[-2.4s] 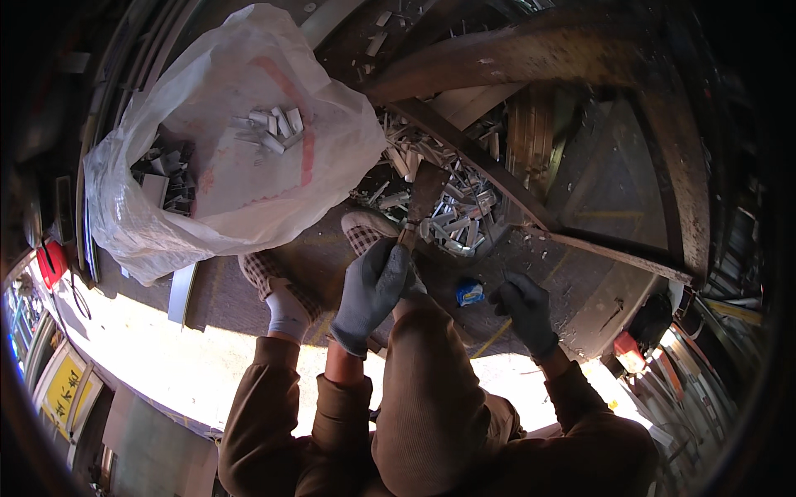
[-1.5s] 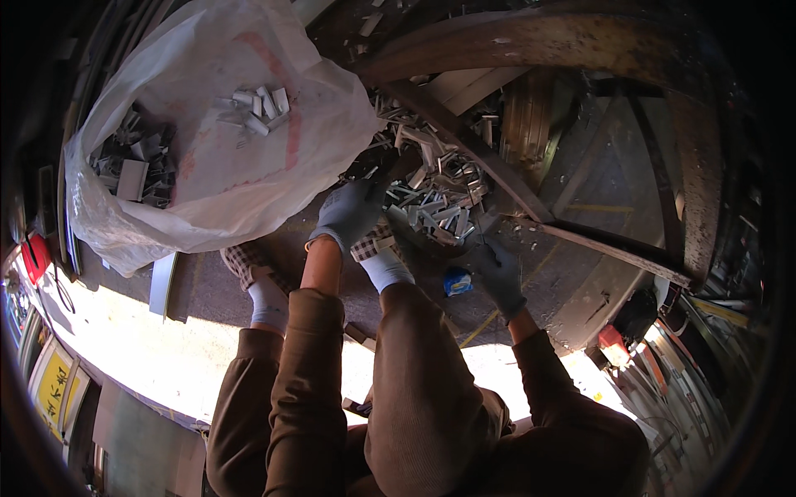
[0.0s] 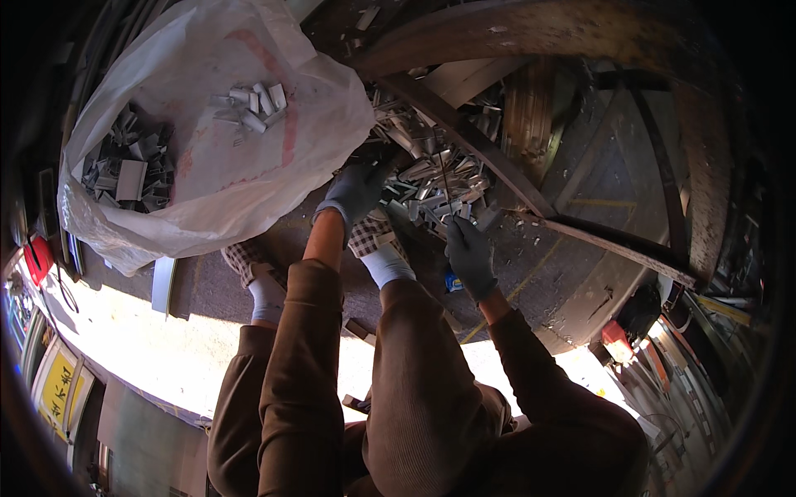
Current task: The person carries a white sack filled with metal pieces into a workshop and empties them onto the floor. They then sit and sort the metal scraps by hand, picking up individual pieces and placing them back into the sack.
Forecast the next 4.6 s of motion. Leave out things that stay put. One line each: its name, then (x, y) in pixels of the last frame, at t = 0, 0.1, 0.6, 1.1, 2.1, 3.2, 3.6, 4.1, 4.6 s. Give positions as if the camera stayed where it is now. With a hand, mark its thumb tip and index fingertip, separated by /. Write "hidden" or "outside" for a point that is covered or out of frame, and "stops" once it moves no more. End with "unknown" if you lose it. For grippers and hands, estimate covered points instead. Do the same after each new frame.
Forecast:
rusty scraper with wooden handle: (391, 166) (392, 165) (395, 190) (380, 179) (370, 189) (400, 196) (400, 197) (387, 154) (418, 185)
thin dark metal rod: (445, 184) (436, 177) (437, 204) (429, 167) (478, 228) (449, 222) (449, 231) (456, 239) (430, 234)
left hand: (391, 169)/(383, 167) (392, 169)/(383, 170) (380, 211)/(379, 209) (366, 215)/(378, 207) (365, 195)/(352, 202) (384, 209)/(381, 207) (379, 220)/(380, 210) (372, 220)/(397, 208) (410, 231)/(417, 224)
right hand: (449, 228)/(447, 232) (441, 222)/(438, 223) (451, 254)/(446, 251) (466, 242)/(467, 219) (472, 252)/(465, 258) (458, 256)/(452, 252) (455, 264)/(453, 265) (459, 262)/(453, 261) (454, 243)/(445, 230)

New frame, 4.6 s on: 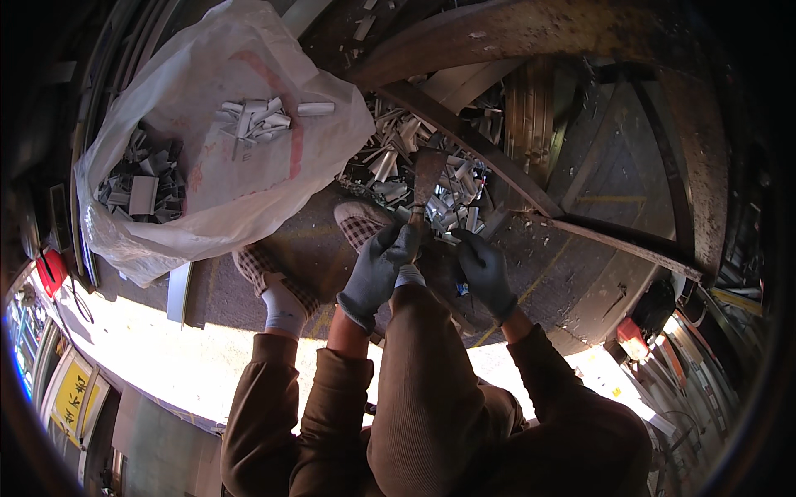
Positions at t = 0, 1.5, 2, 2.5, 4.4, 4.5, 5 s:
rusty scraper with wooden handle: (423, 191) (415, 195) (418, 167) (377, 194) (480, 220) (481, 221) (460, 201)
thin dark metal rod: (438, 239) hidden (338, 198) (345, 197) (397, 215) (398, 215) (405, 210)
pile of silver metal scraps: (429, 176) (429, 176) (415, 170) (428, 181) (444, 188) (445, 188) (438, 183)
left hand: (416, 237)/(423, 229) (356, 239)/(362, 217) (324, 235)/(325, 214) (337, 232)/(333, 217) (378, 237)/(381, 223) (380, 237)/(383, 223) (383, 233)/(386, 218)
right hand: (462, 247)/(453, 234) (439, 217)/(429, 228) (435, 183)/(440, 184) (402, 209)/(404, 206) (496, 236)/(489, 239) (497, 237)/(490, 240) (474, 214)/(467, 214)

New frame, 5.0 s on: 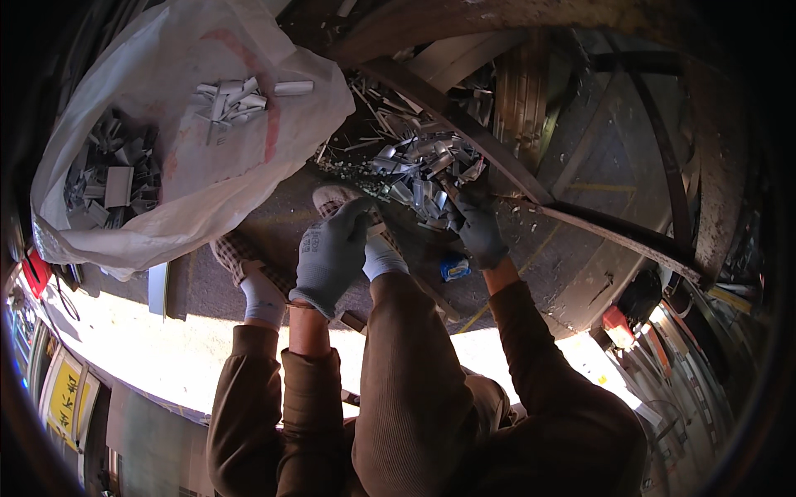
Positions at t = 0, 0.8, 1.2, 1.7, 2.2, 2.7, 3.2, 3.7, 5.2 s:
rusty scraper with wooden handle: (445, 184) (444, 185) (439, 178) (430, 177) (442, 183) (366, 93) (495, 244) (484, 242) (427, 142)
thin dark metal rod: (387, 194) (389, 203) (386, 184) (364, 178) (337, 173) (340, 169) (345, 180) (346, 182) (347, 174)
pile of silver metal scraps: (423, 165) (419, 159) (413, 154) (410, 152) (411, 150) (418, 162) (418, 162) (418, 162) (387, 143)
left hand: (363, 219)/(367, 202) (365, 231)/(371, 211) (365, 222)/(368, 208) (343, 220)/(347, 201) (321, 220)/(322, 202) (324, 219)/(325, 202) stops
right hand: (460, 198)/(453, 198) (455, 200)/(449, 197) (453, 197)/(448, 195) (447, 192)/(439, 189) (464, 206)/(455, 206) (424, 157)/(415, 124) (517, 261)/(512, 258) (501, 258)/(500, 257) (461, 182)/(450, 165)

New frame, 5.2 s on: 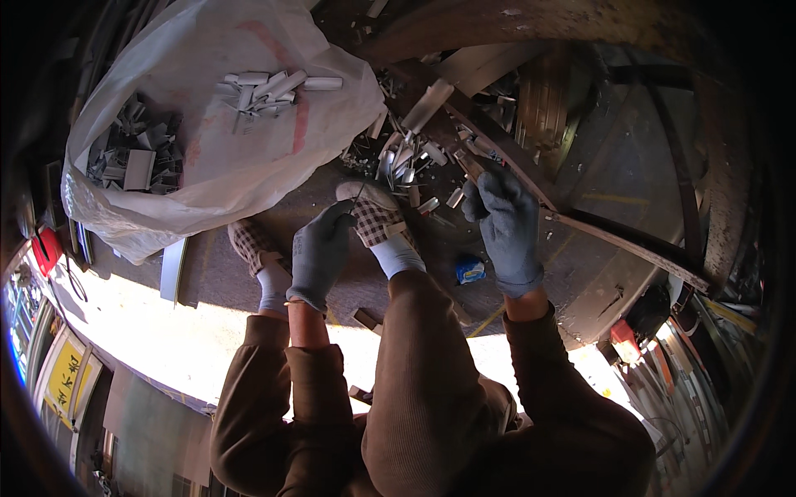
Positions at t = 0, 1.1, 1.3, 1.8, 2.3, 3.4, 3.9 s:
rusty scraper with wooden handle: (453, 144) (426, 200) (419, 186) (433, 179) (447, 196) (386, 86) (490, 229)
thin dark metal rod: (371, 171) (374, 178) (373, 174) (380, 168) (353, 175) (359, 175) (347, 160)
pile of silver metal scraps: (413, 143) (430, 157) (426, 154) (425, 146) (428, 153) (418, 144) (418, 144)
left hand: (344, 219)/(350, 204) (347, 228)/(352, 216) (351, 224)/(354, 211) (353, 222)/(357, 204) (334, 214)/(340, 199) (341, 217)/(344, 200) (341, 198)/(342, 184)
right hand: (484, 185)/(474, 167) (446, 214)/(442, 216) (440, 200)/(436, 201) (452, 195)/(445, 195) (470, 211)/(459, 209) (456, 141)/(454, 99) (510, 252)/(504, 251)

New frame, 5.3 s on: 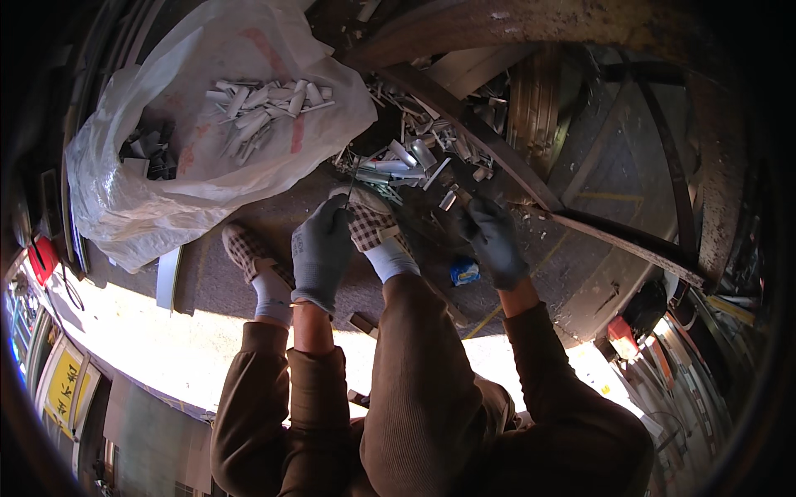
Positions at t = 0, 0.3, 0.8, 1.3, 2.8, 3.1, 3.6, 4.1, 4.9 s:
rusty scraper with wooden handle: (453, 186) (407, 115) (480, 218) (435, 196) (361, 106) (432, 145) (436, 182) (452, 192) (413, 170)
thin dark metal rod: (354, 174) (359, 172) (362, 172) (370, 178) (349, 177) (337, 182) (332, 180) (368, 184) (376, 177)
pile of silver metal scraps: (410, 152) (395, 151) (406, 153) (403, 153) (382, 150) (382, 150) (400, 144) stops
left hand: (341, 213)/(343, 202) (344, 213)/(346, 202) (348, 212)/(350, 201) (352, 220)/(355, 208) (332, 220)/(335, 206) (320, 219)/(322, 203) (316, 218)/(316, 203) (350, 225)/(351, 210) (357, 228)/(359, 214)
right hand: (474, 206)/(466, 199) (454, 159)/(440, 145) (503, 238)/(499, 232) (453, 214)/(449, 209) (422, 146)/(421, 114) (470, 185)/(474, 163) (449, 205)/(446, 185) (481, 223)/(477, 206) (441, 192)/(435, 184)

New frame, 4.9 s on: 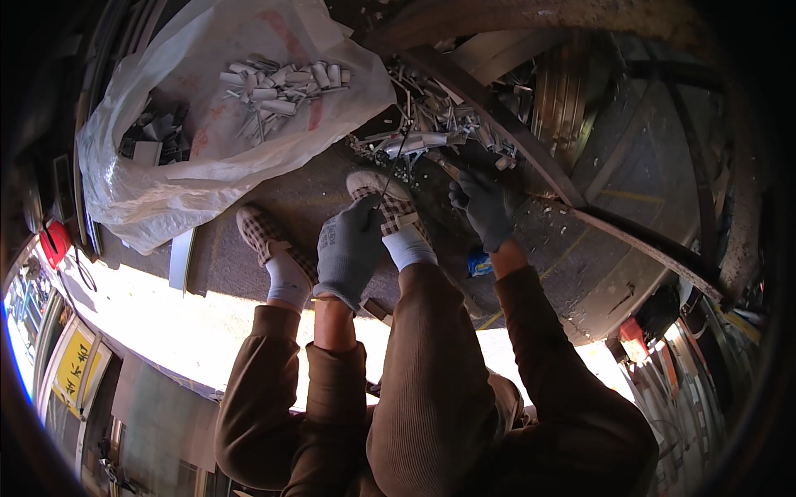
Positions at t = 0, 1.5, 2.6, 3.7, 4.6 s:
rusty scraper with wooden handle: (434, 155) (475, 169) (430, 169) (417, 79) (516, 176)
thin dark metal rod: (396, 162) (360, 166) (378, 165) (353, 168) (384, 154)
left hand: (375, 213)/(377, 199) (344, 209)/(347, 196) (353, 217)/(358, 197) (332, 210)/(336, 194) (368, 197)/(369, 183)
right hand: (462, 179)/(456, 171) (516, 201)/(508, 187) (450, 186)/(444, 180) (470, 135)/(472, 107) (526, 204)/(522, 196)

